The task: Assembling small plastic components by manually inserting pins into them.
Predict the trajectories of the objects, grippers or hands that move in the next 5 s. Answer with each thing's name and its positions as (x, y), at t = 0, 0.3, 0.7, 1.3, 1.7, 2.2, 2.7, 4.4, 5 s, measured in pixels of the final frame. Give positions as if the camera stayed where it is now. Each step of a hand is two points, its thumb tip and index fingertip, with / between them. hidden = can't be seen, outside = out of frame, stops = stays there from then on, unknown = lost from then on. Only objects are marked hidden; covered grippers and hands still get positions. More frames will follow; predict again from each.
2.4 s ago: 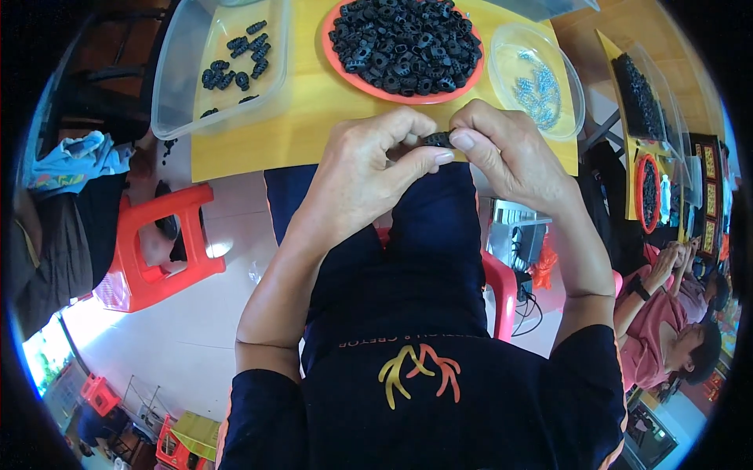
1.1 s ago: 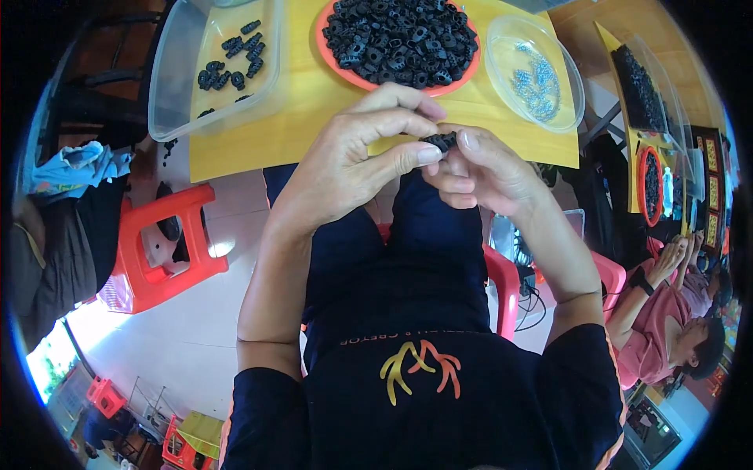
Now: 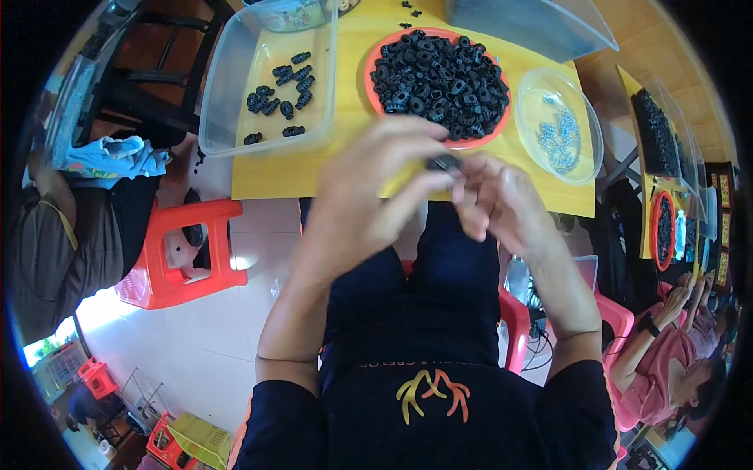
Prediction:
black plastic cord lock: (442, 163) (261, 73) hidden hidden hidden hidden hidden hidden hidden
black plastic cord lock shell: hidden hidden hidden (469, 153) (463, 168) (454, 176) (455, 178) (453, 176) (463, 174)
left hand: (436, 174)/(440, 147) (264, 84)/(246, 61) (359, 122)/(353, 95) (459, 167)/(459, 146) (456, 180)/(461, 162) (447, 185)/(451, 168) (446, 186)/(452, 170) (447, 185)/(452, 169) (457, 183)/(459, 171)
right hand: (489, 171)/(450, 163) (430, 120)/(428, 110) (416, 113)/(413, 100) (482, 166)/(483, 145) (549, 143)/(550, 137) (560, 128)/(560, 120) (539, 129)/(541, 127) (541, 114)/(540, 110) (539, 121)/(530, 111)

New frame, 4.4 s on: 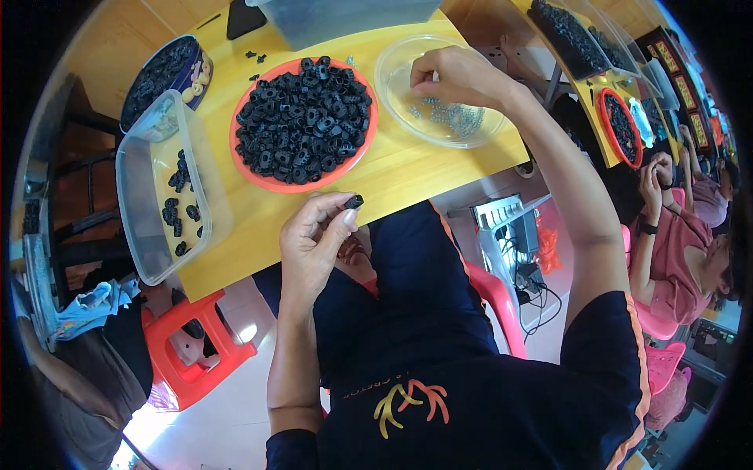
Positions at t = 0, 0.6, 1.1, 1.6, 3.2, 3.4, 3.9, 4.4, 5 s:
black plastic cord lock shell: (353, 202) (357, 198) (362, 205) (360, 203) (345, 224) (343, 226) (315, 215) (325, 227) (337, 227)
black plastic plunger insert: hidden hidden hidden hidden hidden hidden (295, 129) (335, 177) (349, 205)
small metal spring: hidden (388, 100) (362, 197) hidden hidden hidden hidden hidden hidden
left hand: (350, 215)/(350, 195) (354, 211)/(354, 196) (355, 217)/(355, 196) (351, 212)/(352, 195) (342, 234)/(345, 218) (340, 236)/(343, 219) (311, 227)/(314, 209) (318, 242)/(321, 219) (330, 240)/(331, 218)
right hand: (424, 86)/(423, 82) (402, 107)/(393, 99) (371, 192)/(360, 180) (376, 209)/(361, 193) (301, 122)/(291, 114) (294, 123)/(281, 116) (303, 122)/(292, 120) (353, 177)/(325, 158) (362, 200)/(339, 190)

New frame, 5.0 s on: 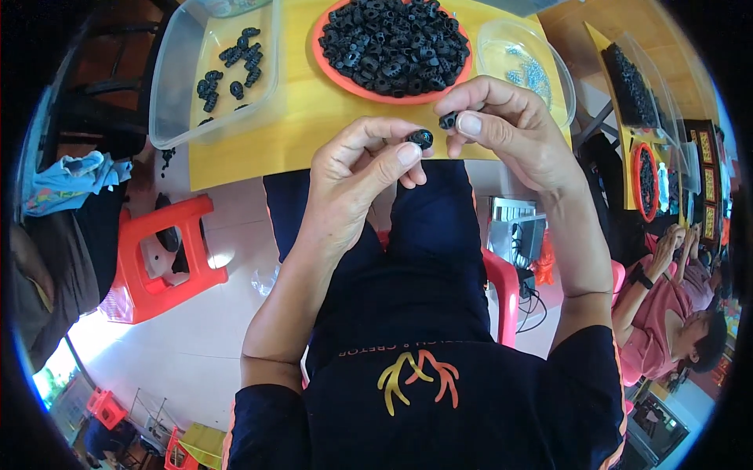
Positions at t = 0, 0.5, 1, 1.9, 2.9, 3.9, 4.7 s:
black plastic cord lock shell: (419, 140) (421, 139) (417, 146) (421, 157) (418, 149) (425, 164) (419, 156)
black plastic plunger insert: (449, 120) (436, 131) (429, 144) (435, 154) (438, 145) (439, 163) (437, 154)
left hand: (409, 149)/(414, 130) (412, 150)/(418, 131) (411, 153)/(414, 136) (416, 163)/(421, 152) (419, 162)/(420, 133) (425, 178)/(430, 144) (414, 170)/(414, 142)
right hand: (469, 118)/(441, 104) (446, 128)/(427, 121) (443, 145)/(430, 134) (444, 169)/(460, 159) (448, 131)/(422, 160) (454, 147)/(415, 155) (456, 129)/(439, 159)

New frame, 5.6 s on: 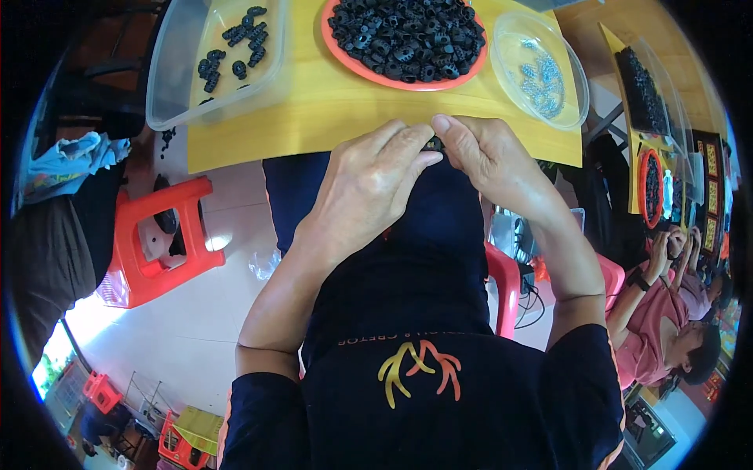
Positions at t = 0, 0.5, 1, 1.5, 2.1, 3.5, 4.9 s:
black plastic cord lock shell: (433, 145) (440, 142) (460, 183) (194, 23) hidden hidden hidden
black plastic plunger insert: (456, 143) (459, 143) (336, 58) (207, 12) hidden hidden hidden
black plastic cord lock shell: hidden hidden hidden hidden hidden (421, 109) (416, 124)
left hand: (429, 158)/(430, 134) (436, 156)/(438, 123) (462, 196)/(473, 161) (206, 29)/(191, 11) (357, 92)/(359, 68) (418, 117)/(417, 98) (412, 134)/(415, 114)
right hand: (440, 122)/(448, 151) (475, 125)/(430, 140) (487, 168)/(420, 152) (429, 70)/(427, 63) (382, 50)/(385, 33) (547, 76)/(546, 58) (534, 65)/(526, 57)

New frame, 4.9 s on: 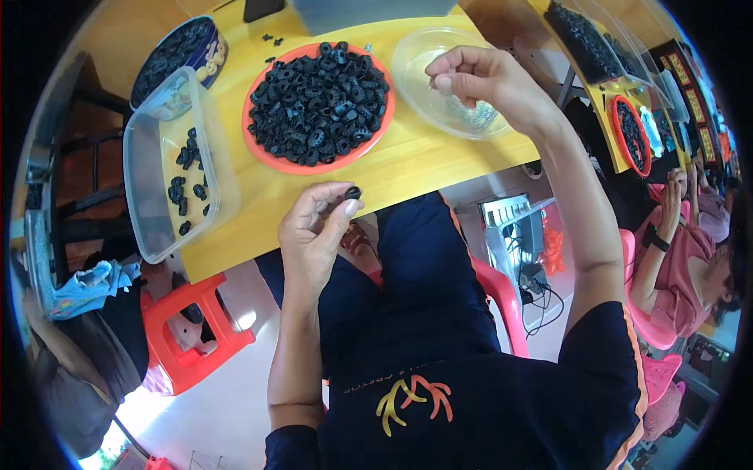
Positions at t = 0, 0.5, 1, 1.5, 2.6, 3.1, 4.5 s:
black plastic cord lock shell: (352, 194) (363, 189) (361, 222) (332, 202) (339, 184) (343, 190) (353, 195)
black plastic plunger insert: hidden hidden hidden hidden (349, 164) (366, 163) (361, 192)
small metal spring: (431, 80) (365, 184) hidden hidden hidden hidden hidden
left hand: (351, 204)/(348, 185) (358, 201)/(356, 182) (363, 229)/(361, 213) (333, 212)/(330, 198) (337, 196)/(332, 175) (342, 205)/(334, 182) (348, 204)/(345, 184)
right hand: (440, 85)/(432, 79) (377, 185)/(367, 180) (370, 218)/(373, 198) (291, 138)/(280, 130) (361, 161)/(339, 151) (387, 153)/(346, 150) (371, 184)/(353, 179)

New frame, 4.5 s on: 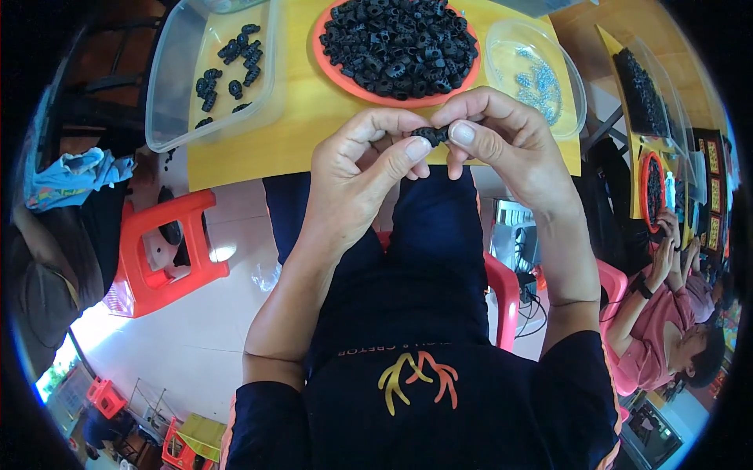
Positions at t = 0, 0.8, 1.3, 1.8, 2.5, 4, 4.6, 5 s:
black plastic cord lock shell: (425, 136) (417, 141) (423, 138) (425, 144) (429, 151) (436, 156) (434, 168) (200, 67)
black plastic plunger insert: (442, 134) (431, 138) (436, 133) (442, 138) (442, 152) (458, 155) (454, 171) (213, 58)
left hand: (418, 143)/(418, 124) (418, 145)/(419, 133) (416, 143)/(421, 127) (423, 147)/(424, 132) (426, 152)/(427, 140) (427, 168)/(436, 134) (427, 178)/(437, 146) (208, 77)/(196, 53)
right hand: (460, 128)/(436, 119) (441, 140)/(441, 135) (451, 137)/(440, 123) (447, 147)/(444, 139) (454, 149)/(453, 154) (482, 128)/(416, 139) (484, 148)/(412, 167) (464, 101)/(448, 96)

